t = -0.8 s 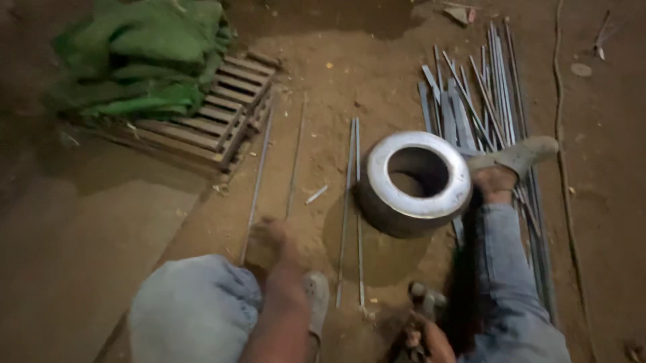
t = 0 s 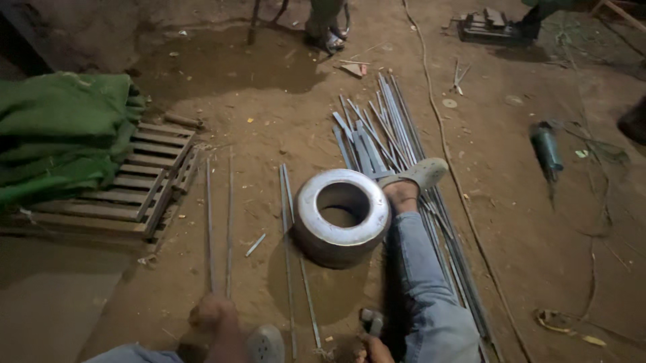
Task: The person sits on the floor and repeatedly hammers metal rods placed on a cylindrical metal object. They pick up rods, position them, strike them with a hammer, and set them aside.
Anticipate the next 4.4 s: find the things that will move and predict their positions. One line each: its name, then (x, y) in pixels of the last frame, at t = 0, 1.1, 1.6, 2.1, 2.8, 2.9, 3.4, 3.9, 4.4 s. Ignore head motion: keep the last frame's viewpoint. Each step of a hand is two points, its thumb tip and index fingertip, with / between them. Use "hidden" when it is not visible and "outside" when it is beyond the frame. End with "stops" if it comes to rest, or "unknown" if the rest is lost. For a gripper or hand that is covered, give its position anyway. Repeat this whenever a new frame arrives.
square metal rod: (210, 232) (313, 191) (326, 188) (328, 205) (336, 210) (335, 211) (333, 215) (329, 217) (328, 219)
hammer with metal pipe handle: (368, 335) (366, 349) (363, 343) (367, 338) (369, 342) (368, 343) (369, 340) (360, 219) (373, 289)
left hand: (240, 294)/(236, 305) (306, 242)/(299, 254) (330, 259)/(330, 270) (337, 262)/(337, 272) (353, 228)/(367, 227) (351, 227)/(365, 225) (344, 242)/(350, 250) (334, 248)/(342, 265) (338, 250)/(341, 263)
right hand: (354, 327)/(357, 338) (357, 337)/(358, 343) (360, 330)/(362, 336) (362, 327)/(365, 331) (361, 329)/(365, 334) (362, 330)/(366, 335) (359, 327)/(364, 337) (340, 254)/(355, 242) (360, 331)/(366, 333)

